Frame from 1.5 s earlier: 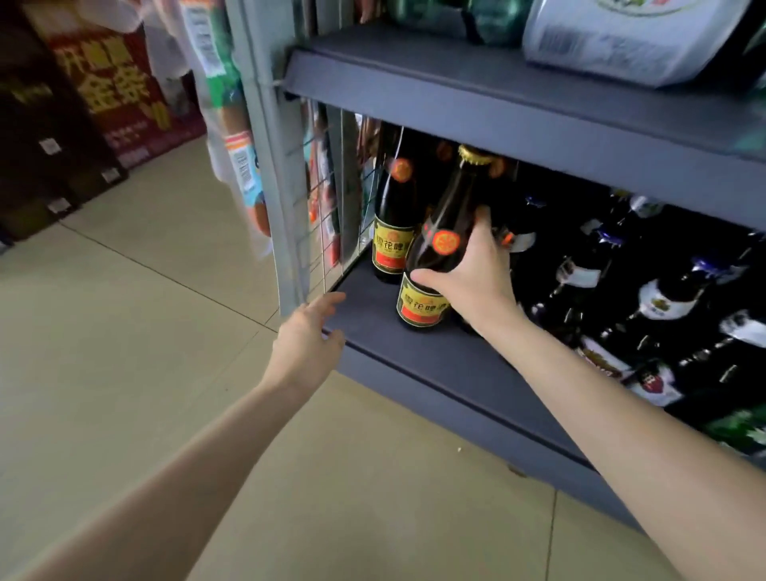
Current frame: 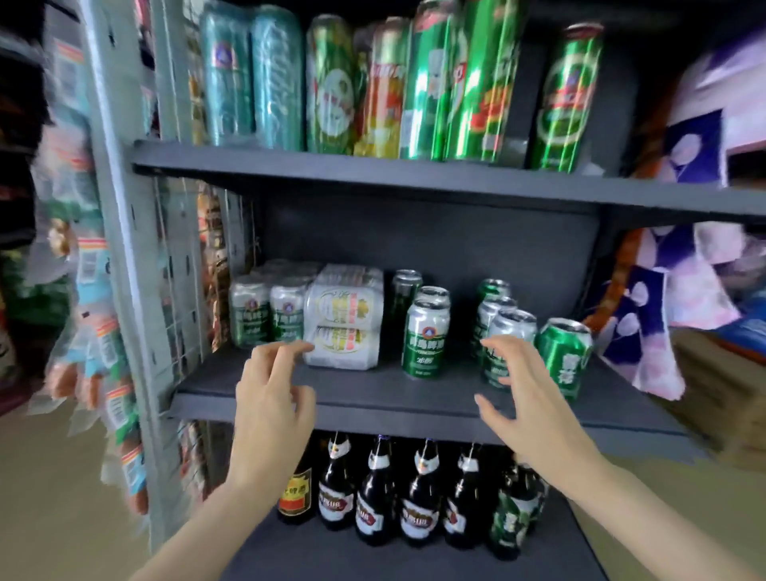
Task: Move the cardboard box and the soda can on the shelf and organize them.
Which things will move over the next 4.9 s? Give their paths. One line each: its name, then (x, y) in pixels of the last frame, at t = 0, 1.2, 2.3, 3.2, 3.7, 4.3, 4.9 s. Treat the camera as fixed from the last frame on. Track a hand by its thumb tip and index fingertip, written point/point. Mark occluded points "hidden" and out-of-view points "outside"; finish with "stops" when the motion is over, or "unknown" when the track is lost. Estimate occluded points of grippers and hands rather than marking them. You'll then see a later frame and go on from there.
green beer can with red rim and yellow lettering: (485, 74) (485, 76) (511, 114) stops
green Tsingtao can with red rim: (566, 98) (573, 93) (597, 106) stops
left hand: (296, 384)/(309, 344) (512, 109)/(456, 72) outside outside outside outside outside
right hand: (470, 394)/(471, 337) (542, 143)/(569, 126) outside outside outside outside outside

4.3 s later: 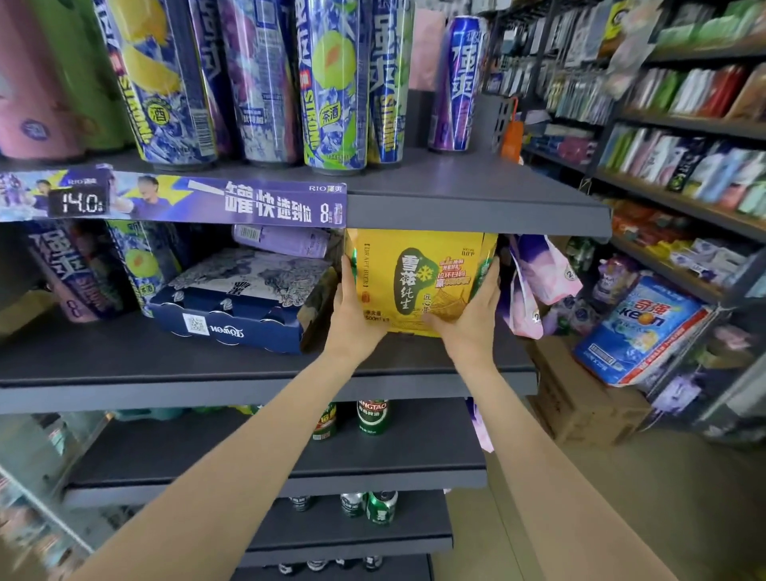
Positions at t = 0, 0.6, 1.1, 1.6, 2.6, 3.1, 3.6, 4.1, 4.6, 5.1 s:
yellow beer multipack: (419, 278) (422, 263) (419, 269) stops
lavender grape RIO can: (281, 240) (281, 240) (278, 234) (256, 255) (270, 279) (115, 122) outside outside outside outside
pink peach RIO can: (30, 78) (30, 78) (30, 78) (30, 78) (30, 78) (30, 78) (30, 78) (30, 78) (3, 64) (1, 62)
left hand: (395, 318)/(339, 253) (331, 297)/(338, 254) (247, 333)/(232, 284) (244, 327)/(232, 279) (240, 363)/(243, 288) (101, 239)/(121, 178) outside outside outside outside
right hand: (420, 312)/(492, 259) (437, 301)/(471, 269) (288, 250)/(309, 217) (266, 279)/(287, 243) (261, 233)/(335, 200) (82, 93)/outside outside outside outside outside

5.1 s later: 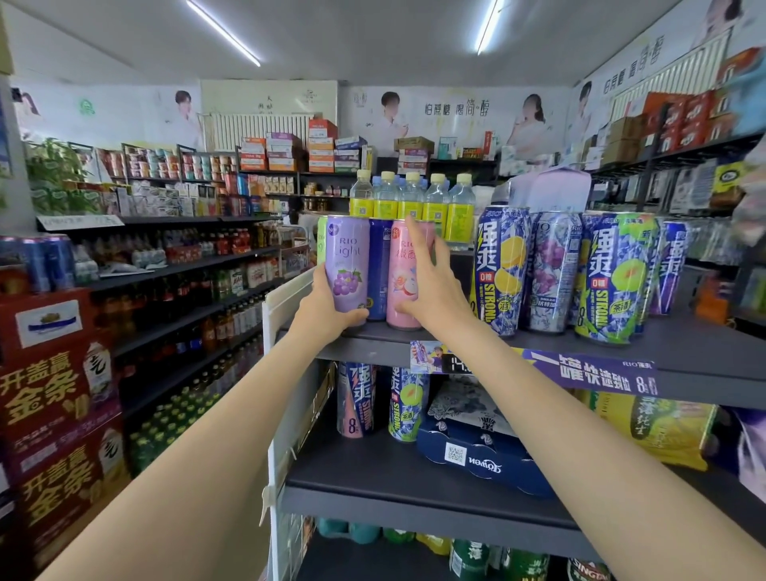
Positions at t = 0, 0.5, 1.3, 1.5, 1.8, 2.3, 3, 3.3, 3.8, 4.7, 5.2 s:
blue and pink Strong can: (356, 399) (356, 399) (360, 387) (359, 388) (353, 407) (375, 417) (611, 258) (641, 274) (740, 292) (678, 279) (653, 270)
blue and green plum Strong can: (408, 404) (408, 404) (409, 398) (407, 395) (403, 401) (542, 457) (708, 283) (674, 275) hidden hidden hidden
blue and green plum Strong can: (615, 277) (615, 277) (615, 277) (615, 277) (615, 277) (615, 277) (615, 277) (615, 277) (615, 277) (607, 290) (624, 282)
left hand: (368, 310)/(336, 267) (365, 306)/(330, 265) (373, 403)/(332, 370) (377, 396)/(335, 365) (371, 435)/(337, 384) (406, 479)/(372, 384) (656, 275)/(588, 214) (675, 290)/(635, 233) outside/(718, 259) (651, 230)/(647, 207) (653, 271)/(629, 201)
right hand: (400, 304)/(409, 214) (408, 303)/(410, 218) (398, 384)/(427, 366) (391, 388)/(420, 367) (382, 424)/(412, 384) (507, 491)/(560, 397) (686, 264)/(749, 221) (661, 256)/(702, 223) (762, 334)/(751, 283) (664, 316)/(673, 280) (649, 272)/(671, 263)

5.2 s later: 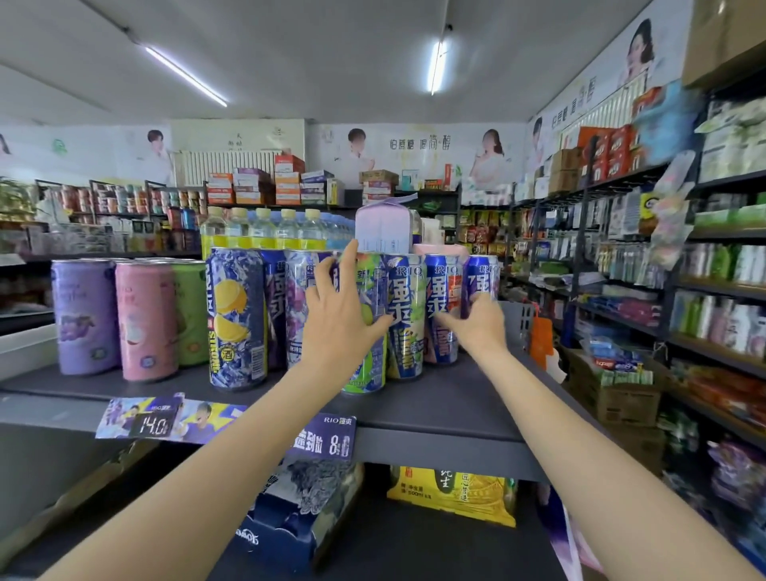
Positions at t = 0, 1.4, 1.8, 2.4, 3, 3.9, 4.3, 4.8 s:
blue and white Löwen cardboard box: (297, 509) (297, 509) (297, 509) (297, 509) (300, 488) (352, 454) (365, 434) (366, 418)
blue and green plum Strong can: (365, 323) (410, 314) (408, 312) (409, 328) stops
blue and gold white-grape Strong can: (405, 316) (471, 315) (468, 313) (464, 332) stops
left hand: (391, 312)/(353, 238) (432, 303)/(399, 238) (407, 315)/(391, 259) (176, 546)/(178, 491) (221, 500)/(205, 464) (268, 512)/(244, 432) (282, 487)/(251, 435) (278, 491)/(257, 439)
right hand: (434, 309)/(466, 298) (445, 324)/(487, 291) (450, 337)/(493, 294) (283, 572)/(309, 516) (298, 513)/(344, 470) (300, 510)/(364, 469) (328, 494)/(373, 457) (335, 489)/(373, 457)

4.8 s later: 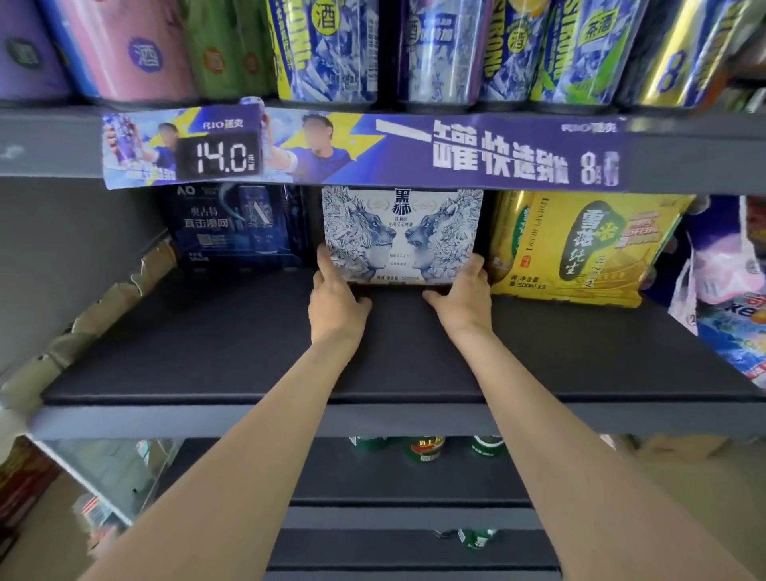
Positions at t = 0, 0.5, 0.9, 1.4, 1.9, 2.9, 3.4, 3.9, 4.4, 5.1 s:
green beer can with red rim and yellow lettering: (425, 448) (425, 448) (425, 448) (425, 448) (427, 429) (536, 404) (515, 419) stops
green Tsingtao can with red rim: (487, 446) (487, 446) (487, 446) (499, 390) (500, 403) stops
blue and white Löwen cardboard box: (401, 235) (407, 252) stops
tall green and silver Snow beer can: (369, 442) (369, 442) (369, 442) (368, 398) (369, 400) (461, 397) (460, 420) stops
shrink-wrapped six-pack of white cans: (320, 524) (320, 524) (320, 524) (320, 524) (320, 524) (320, 524) (320, 524) (326, 480) (322, 518) (314, 556)
left hand: (360, 297)/(319, 241) (417, 365)/(414, 326) (350, 509)/(338, 464) (389, 431)/(344, 403) (389, 432)/(345, 405) (446, 446)/(429, 404) outside/(285, 555) (331, 500)/(328, 456) (322, 549)/(321, 505) (321, 572)/(294, 543)
right hand: (426, 291)/(466, 255) (505, 322)/(531, 292) (463, 517)/(467, 481) (468, 423)/(504, 405) (423, 445)/(458, 406) (501, 463)/(529, 439) outside/(372, 547) (329, 534)/(357, 498) (327, 563)/(342, 531) (323, 580)/(340, 550)

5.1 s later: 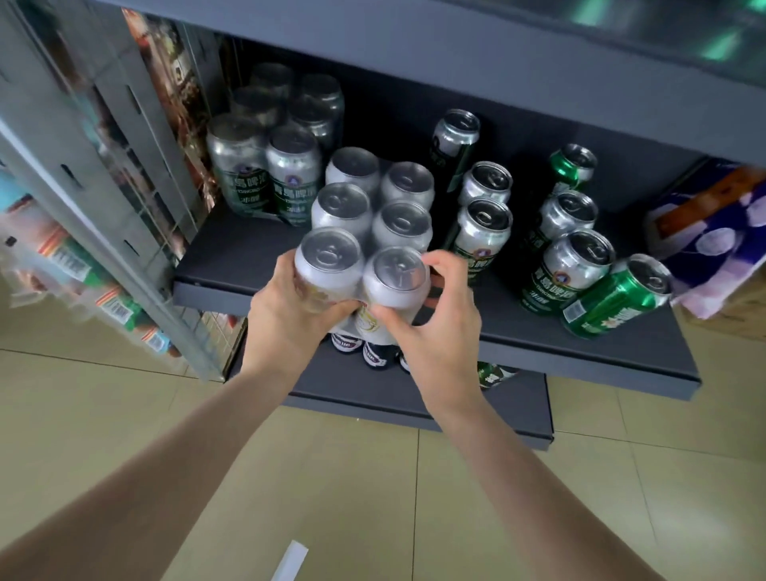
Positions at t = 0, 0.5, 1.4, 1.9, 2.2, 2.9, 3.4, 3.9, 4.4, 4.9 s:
shrink-wrapped six-pack of white cans: (371, 240) (367, 192) (419, 211) (419, 211) hidden hidden hidden hidden hidden hidden
left hand: (363, 299)/(316, 253) (357, 242)/(314, 200) (322, 446)/(326, 377) unknown
right hand: (371, 302)/(415, 256) (370, 248)/(416, 223) (573, 407)/(582, 353) unknown

